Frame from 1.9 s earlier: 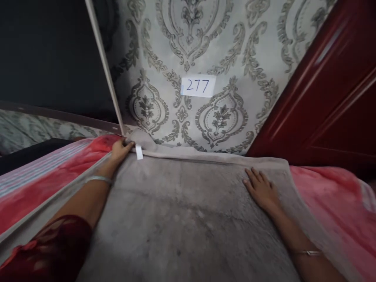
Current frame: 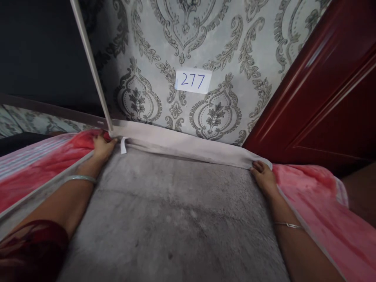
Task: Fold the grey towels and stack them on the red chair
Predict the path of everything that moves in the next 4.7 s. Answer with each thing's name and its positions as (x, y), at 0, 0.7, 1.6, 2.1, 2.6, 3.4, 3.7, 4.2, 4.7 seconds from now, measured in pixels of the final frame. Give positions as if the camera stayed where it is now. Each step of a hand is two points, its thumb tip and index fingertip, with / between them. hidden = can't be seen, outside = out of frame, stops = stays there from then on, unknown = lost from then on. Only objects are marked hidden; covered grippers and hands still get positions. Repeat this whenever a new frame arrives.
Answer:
left hand: (115, 137)/(108, 133) (144, 152)/(144, 145) (135, 143)/(132, 126) (132, 140)/(131, 136) (131, 135)/(129, 130) (142, 148)/(140, 140) (130, 145)/(125, 133) (134, 145)/(128, 136) (136, 149)/(138, 144)
right hand: (252, 166)/(255, 159) (230, 169)/(231, 160) (262, 165)/(281, 158) (268, 160)/(274, 163) (279, 160)/(284, 161) (253, 163)/(257, 154) (238, 171)/(237, 161) (245, 169)/(251, 161) (238, 170)/(242, 164)

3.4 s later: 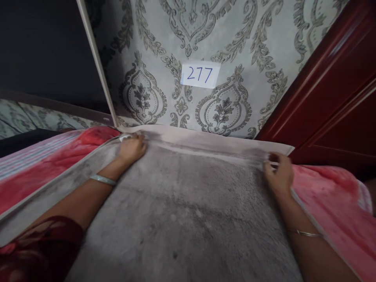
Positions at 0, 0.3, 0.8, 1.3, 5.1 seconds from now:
grey towel: (181, 213) (183, 213) (181, 214) (181, 214) outside
left hand: (145, 145)/(144, 137) (134, 142)/(129, 130) (138, 142)/(132, 133) (140, 146)/(142, 141) outside
right hand: (261, 162)/(266, 152) (244, 170)/(244, 159) (252, 168)/(258, 159) (245, 169)/(249, 162) outside

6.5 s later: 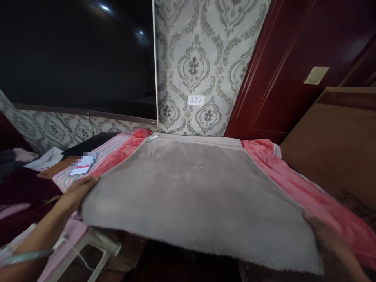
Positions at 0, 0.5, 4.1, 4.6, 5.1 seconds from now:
grey towel: (194, 182) (194, 176) (194, 177) (192, 183) (192, 174)
left hand: (103, 176)/(99, 182) (114, 178)/(110, 186) (153, 135)/(151, 138) (153, 136)/(151, 137) (165, 140)/(162, 136)

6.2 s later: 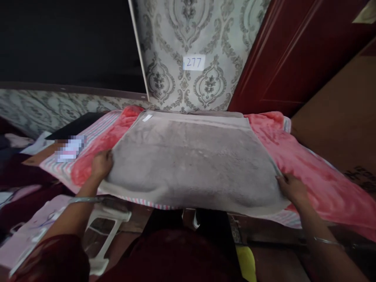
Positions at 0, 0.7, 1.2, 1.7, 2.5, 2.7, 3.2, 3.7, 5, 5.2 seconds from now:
left hand: (110, 155)/(111, 151) (107, 161)/(105, 161) (98, 175)/(98, 175) (94, 182)/(98, 189) (142, 158)/(140, 149) (177, 159)/(177, 148) (155, 156)/(155, 145) unknown
right hand: (277, 174)/(277, 175) (281, 176)/(276, 172) (289, 191)/(290, 191) (292, 201)/(288, 202) (233, 168)/(234, 159) (197, 165)/(197, 154) (249, 171)/(250, 163) (246, 162)/(248, 155) (233, 142)/(234, 136) (221, 141)/(220, 134)

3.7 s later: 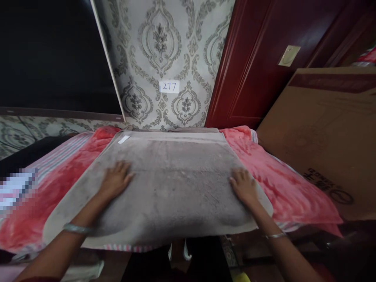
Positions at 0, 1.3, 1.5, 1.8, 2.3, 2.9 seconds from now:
right hand: (229, 178)/(231, 170) (216, 158)/(215, 151) (204, 157)/(202, 151) unknown

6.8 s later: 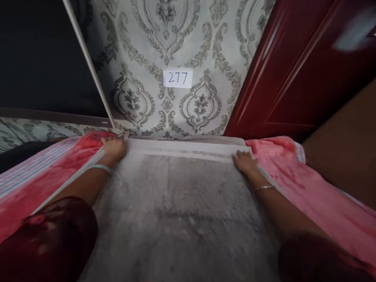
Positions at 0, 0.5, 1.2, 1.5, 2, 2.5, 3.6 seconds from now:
left hand: (128, 142)/(125, 141) (168, 190)/(171, 176) (34, 236)/(42, 215) outside/(111, 244) outside/(23, 268) outside outside
right hand: (233, 154)/(233, 151) (208, 185)/(207, 173) (345, 270)/(332, 248) outside/(248, 247) outside outside outside

